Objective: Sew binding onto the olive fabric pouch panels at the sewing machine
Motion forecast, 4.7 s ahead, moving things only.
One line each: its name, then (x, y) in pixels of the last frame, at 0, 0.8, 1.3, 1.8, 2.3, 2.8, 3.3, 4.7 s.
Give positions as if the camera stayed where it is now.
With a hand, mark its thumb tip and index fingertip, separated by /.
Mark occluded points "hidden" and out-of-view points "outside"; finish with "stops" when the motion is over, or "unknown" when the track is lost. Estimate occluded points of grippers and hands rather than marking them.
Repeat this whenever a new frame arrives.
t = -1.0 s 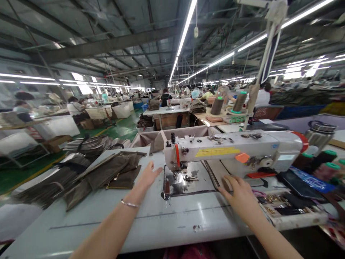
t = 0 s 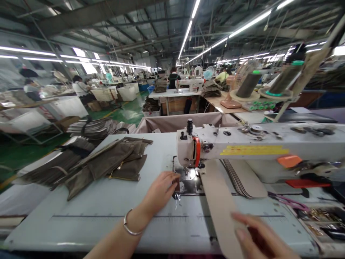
beige rounded strip: (222, 207) (193, 215) (193, 215) (193, 210) (192, 204) (193, 213) (193, 216) (199, 217)
olive zippered pouch panel: (128, 168) (128, 168) (128, 168) (128, 168) (126, 172) (120, 185) (146, 213) (178, 216)
left hand: (176, 183)/(181, 177) (187, 197)/(189, 180) (186, 196)/(189, 179) (189, 200)/(191, 180) (107, 175)/(111, 170) (127, 184)/(134, 181) (152, 175)/(151, 175) (185, 181)/(188, 177)

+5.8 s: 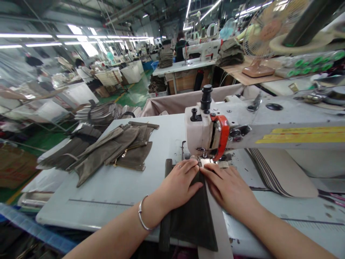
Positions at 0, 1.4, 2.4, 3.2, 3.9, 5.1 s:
beige rounded strip: (216, 212) (214, 206) (209, 181) (206, 166) (198, 163) (198, 162)
olive zippered pouch panel: (190, 210) (189, 207) (184, 175) (181, 156) (179, 144) (178, 143)
left hand: (202, 185)/(203, 169) (202, 190)/(205, 173) (202, 214)/(207, 209) (198, 183)/(203, 180) (194, 163)/(199, 163) (193, 163)/(199, 163)
right hand: (210, 181)/(202, 169) (221, 218)/(208, 205) (218, 208)/(207, 196) (212, 192)/(203, 179) (206, 180)/(201, 167) (207, 178)/(201, 168)

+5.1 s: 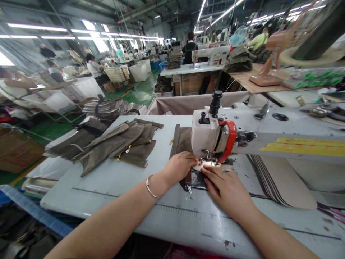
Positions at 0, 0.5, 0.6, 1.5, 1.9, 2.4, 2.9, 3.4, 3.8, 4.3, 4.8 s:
beige rounded strip: (200, 164) (186, 172) (183, 185) (170, 186) (183, 132) hidden hidden hidden hidden hidden hidden
beige rounded strip: (287, 181) (287, 181) (287, 181) (287, 181) (285, 178) (297, 182) (212, 214) (202, 217) (205, 211) (206, 209) (205, 208)
olive zippered pouch panel: (182, 144) (170, 157) (164, 173) (155, 178) (178, 121) hidden hidden hidden hidden hidden hidden
left hand: (195, 164)/(200, 166) (171, 181)/(177, 180) (163, 205)/(171, 203) (136, 219)/(150, 206) (179, 147)/(182, 133) (188, 171)/(194, 165) (204, 195)/(208, 183) (202, 198)/(208, 188) (200, 190)/(206, 180) (198, 185)/(204, 174) (197, 184)/(204, 173)
right hand: (208, 181)/(202, 170) (212, 179)/(207, 171) (211, 181)/(205, 173) (210, 182)/(203, 177) (279, 191)/(286, 174) (293, 195)/(307, 178) outside/(218, 233) outside/(200, 247) outside/(202, 242) (220, 246)/(205, 224) (220, 240)/(204, 221)

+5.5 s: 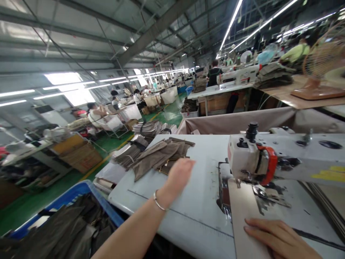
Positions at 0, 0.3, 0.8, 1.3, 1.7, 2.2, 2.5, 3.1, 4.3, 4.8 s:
beige rounded strip: (253, 238) (253, 239) (253, 240) (255, 244) (263, 245) (265, 243) (264, 240) (264, 243) (255, 214) (251, 197)
olive zippered pouch panel: (155, 156) (156, 155) (191, 207) (198, 226) (224, 237) (229, 235) (230, 236) (227, 228) (223, 200) (220, 182)
left hand: (191, 166)/(195, 163) (149, 151)/(148, 153) (214, 212)/(215, 209) (213, 181)/(216, 186) (236, 187)/(237, 189) (236, 186)/(237, 186) (241, 204)/(244, 195) (246, 228)/(248, 213) (245, 251)/(254, 251) (239, 221)/(247, 222)

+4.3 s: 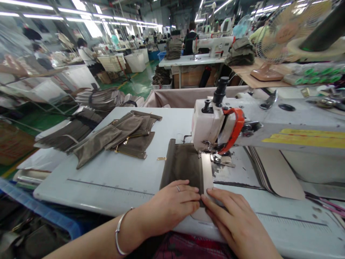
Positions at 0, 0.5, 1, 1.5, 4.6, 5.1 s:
beige rounded strip: (208, 180) (206, 166) (204, 159) (201, 157) hidden hidden
beige rounded strip: (280, 172) (280, 172) (280, 172) (280, 172) (203, 199) (202, 197)
olive zippered pouch panel: (183, 171) (183, 155) (182, 144) (182, 138) hidden hidden
left hand: (196, 212)/(202, 209) (194, 187)/(201, 186) (195, 168)/(201, 167) (195, 159)/(200, 157) (196, 176)/(202, 165) (125, 147)/(132, 135)
right hand: (216, 214)/(204, 199) (211, 197)/(202, 184) (207, 181)/(202, 169) (205, 174)/(201, 160) unknown

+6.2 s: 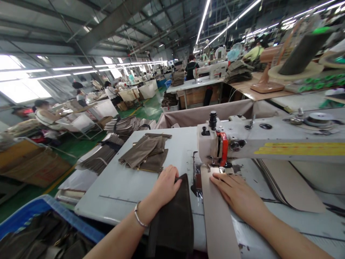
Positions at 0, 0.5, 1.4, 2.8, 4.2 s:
beige rounded strip: (218, 216) (224, 219) (226, 219) (219, 191) (210, 173)
olive zippered pouch panel: (174, 219) (198, 214) (200, 206) (196, 181) (190, 153)
left hand: (180, 180)/(180, 179) (206, 174)/(208, 175) (208, 178)/(212, 176) (211, 226)/(220, 222) (203, 173)/(209, 173)
right hand: (222, 189)/(211, 179) (220, 188)/(211, 175) (222, 189)/(212, 178) (232, 224)/(218, 209) (217, 188)/(211, 176)

